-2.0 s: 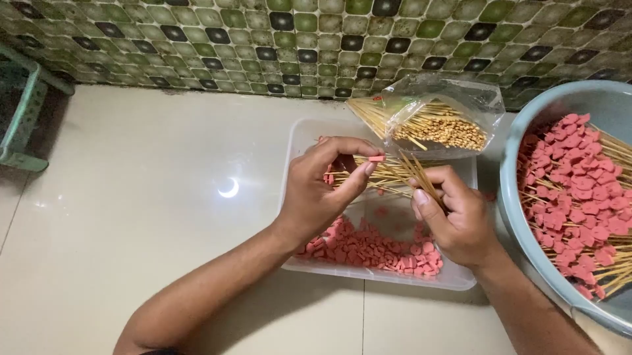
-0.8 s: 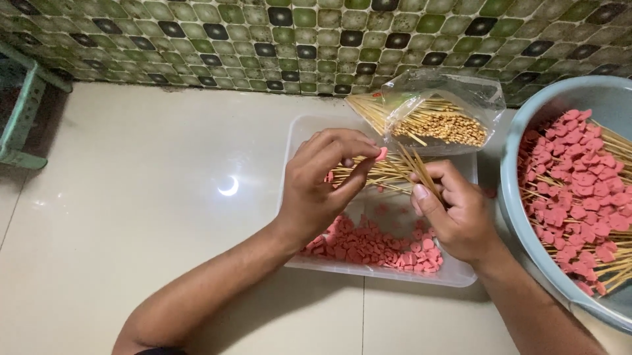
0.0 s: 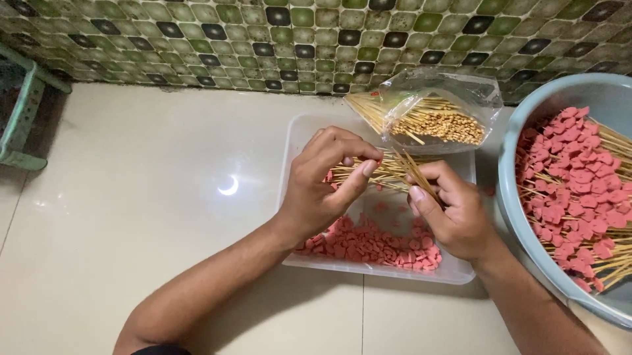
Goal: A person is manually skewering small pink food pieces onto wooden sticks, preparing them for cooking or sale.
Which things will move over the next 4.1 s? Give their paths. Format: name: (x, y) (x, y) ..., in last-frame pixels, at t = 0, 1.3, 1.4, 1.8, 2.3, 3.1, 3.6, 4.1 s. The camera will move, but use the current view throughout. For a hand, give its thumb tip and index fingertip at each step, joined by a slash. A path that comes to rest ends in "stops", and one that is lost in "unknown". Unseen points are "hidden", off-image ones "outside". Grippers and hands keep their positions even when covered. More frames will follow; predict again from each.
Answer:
bunch of wooden skewers: (418, 175) (417, 164) (418, 162) (414, 167) (401, 165) (395, 162) (393, 165) (392, 170)
left hand: (375, 163)/(380, 154) (382, 173)/(380, 182) (375, 172)/(373, 182) (355, 163)/(355, 174) (341, 168)/(349, 156) (366, 230)/(373, 222) (380, 251)/(386, 243) (378, 242)/(408, 240)
right hand: (415, 187)/(404, 179) (418, 181)/(403, 180) (420, 176)/(406, 177) (423, 181)/(412, 179) (404, 183)/(404, 190) (410, 182)/(393, 179) (407, 179)/(391, 179) (403, 190)/(387, 172)

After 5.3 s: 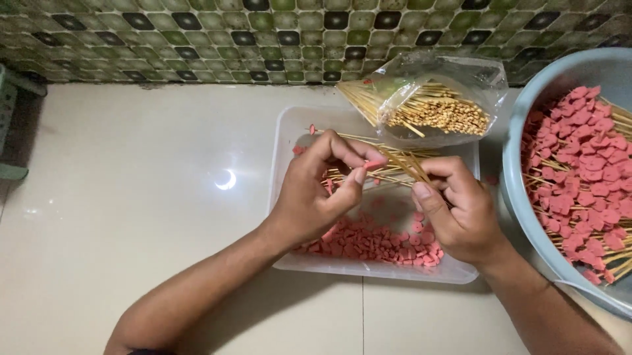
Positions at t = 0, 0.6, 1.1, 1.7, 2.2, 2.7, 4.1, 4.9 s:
bunch of wooden skewers: (410, 167) (416, 172) (414, 170) (413, 170) (413, 173) (414, 167) (397, 167) (412, 156)
small pink food piece: (373, 165) (366, 151) (362, 149) (366, 152) (365, 159) (357, 156) hidden hidden
left hand: (363, 171)/(359, 167) (357, 157)/(363, 144) (355, 155)/(357, 146) (362, 163)/(358, 153) (356, 159)/(360, 155) (371, 163)/(400, 169) (337, 181)/(343, 174) (366, 222)/(370, 212)
right hand: (419, 189)/(418, 174) (419, 188)/(422, 184) (416, 185)/(421, 183) (416, 185)/(419, 182) (413, 187)/(417, 183) (414, 182)/(403, 176) (399, 177)/(392, 177) (415, 176)/(399, 167)

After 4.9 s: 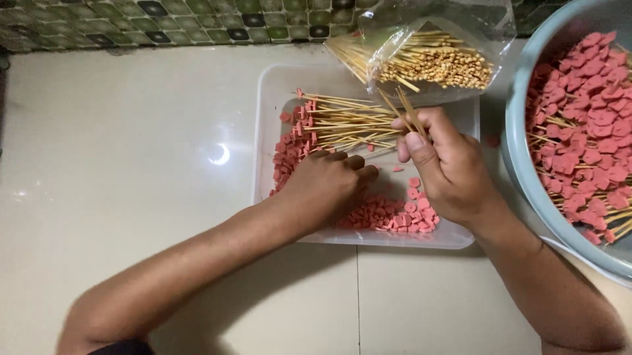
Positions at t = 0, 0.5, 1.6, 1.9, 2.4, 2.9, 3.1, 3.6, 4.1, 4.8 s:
bunch of wooden skewers: (409, 114) (417, 112) (422, 110) (417, 108) (406, 121) (395, 129) (395, 128) (395, 128) (395, 129) (397, 134)
left hand: (361, 189)/(366, 178) (397, 192)/(397, 191) (407, 210)/(398, 205) (375, 183)/(398, 169) (364, 126)/(364, 107) (355, 118)/(348, 104) (356, 118)/(349, 109) (358, 119)/(354, 118) (365, 126)/(358, 117) (359, 134)/(366, 133)
right hand: (413, 136)/(395, 128) (421, 133)/(400, 129) (425, 128)/(404, 126) (425, 132)/(406, 130) (409, 142)/(394, 126) (401, 151)/(386, 137) (403, 151)/(387, 137) (404, 150)/(386, 137) (403, 150)/(385, 138) (399, 150)/(379, 140)

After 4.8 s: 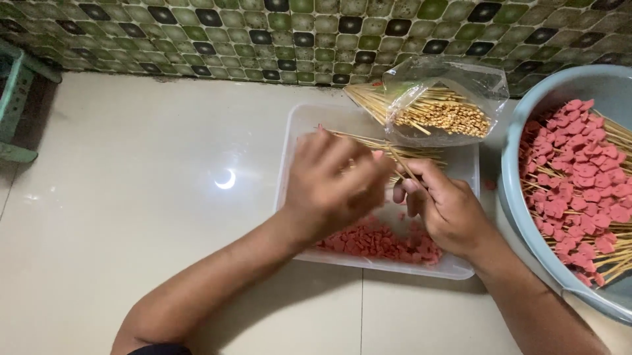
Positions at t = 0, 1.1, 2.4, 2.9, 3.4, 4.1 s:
bunch of wooden skewers: (407, 170) (441, 176) (413, 171) (422, 171) (418, 173) (437, 168)
small pink food piece: (377, 154) (352, 148) hidden hidden hidden hidden
left hand: (377, 166)/(384, 165) (365, 167)/(367, 162) (359, 207)/(362, 205) (353, 224)/(364, 223) (388, 231)/(394, 227) (401, 231)/(394, 218)
right hand: (408, 183)/(391, 174) (429, 180)/(420, 164) (407, 182)/(396, 160) (418, 179)/(398, 175) (414, 177)/(393, 177) (427, 179)/(414, 161)

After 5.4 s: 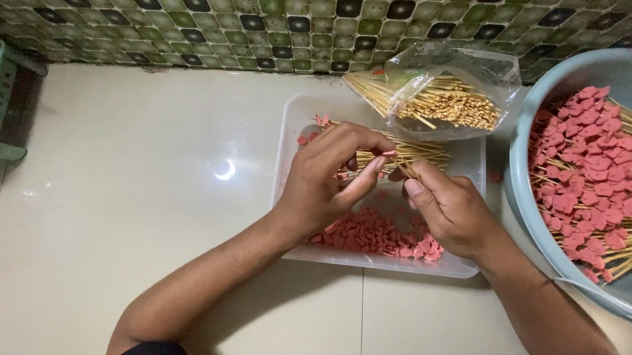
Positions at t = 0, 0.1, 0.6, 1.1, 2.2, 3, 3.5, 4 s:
bunch of wooden skewers: (405, 170) (405, 170) (406, 170) (407, 169) (411, 165) (411, 167) (403, 170) (435, 185)
small pink food piece: (389, 153) (389, 153) (390, 154) (393, 156) (402, 153) (400, 158) (392, 164) (357, 128)
single wooden skewer: (400, 167) (400, 167) (402, 168) (402, 168) (407, 164) (407, 167) (401, 170) (390, 155)
left hand: (384, 159)/(388, 149) (385, 159)/(389, 149) (385, 161)/(389, 150) (385, 162)/(390, 150) (380, 162)/(401, 153) (383, 164)/(395, 152) (388, 161)/(385, 157) (349, 124)/(352, 130)
right hand: (411, 186)/(407, 188) (411, 187)/(407, 191) (409, 186)/(418, 198) (411, 185)/(412, 194) (415, 182)/(406, 181) (413, 182)/(394, 162) (408, 185)/(396, 180) (414, 174)/(416, 153)

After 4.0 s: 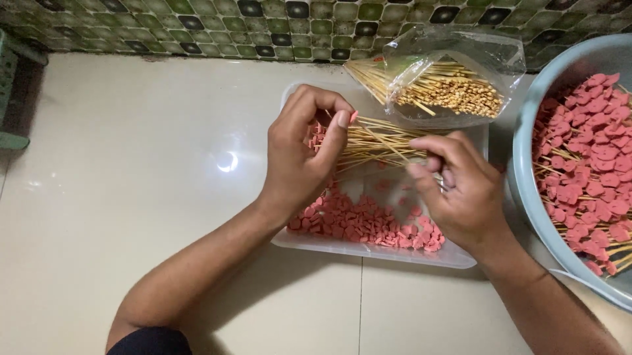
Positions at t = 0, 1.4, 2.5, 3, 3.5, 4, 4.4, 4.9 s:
bunch of wooden skewers: (434, 176) (411, 127) (463, 152) (459, 154) (449, 148) (437, 143) (401, 166) (401, 165)
small pink food piece: hidden hidden hidden hidden hidden (388, 162) (385, 149) (384, 154)
left hand: (345, 112)/(349, 119) (346, 111)/(346, 114) (409, 211)/(410, 202) (415, 210)/(412, 205) (382, 204)/(393, 192) (389, 167)/(392, 159) (385, 157)/(394, 139) (389, 162)/(399, 137)
right hand: (413, 165)/(416, 143) (401, 132)/(403, 139) (457, 160)/(423, 160) (453, 164)/(419, 164) (462, 163)/(434, 167) (446, 157)/(420, 160) (419, 177)/(408, 172) (413, 179)/(413, 181)

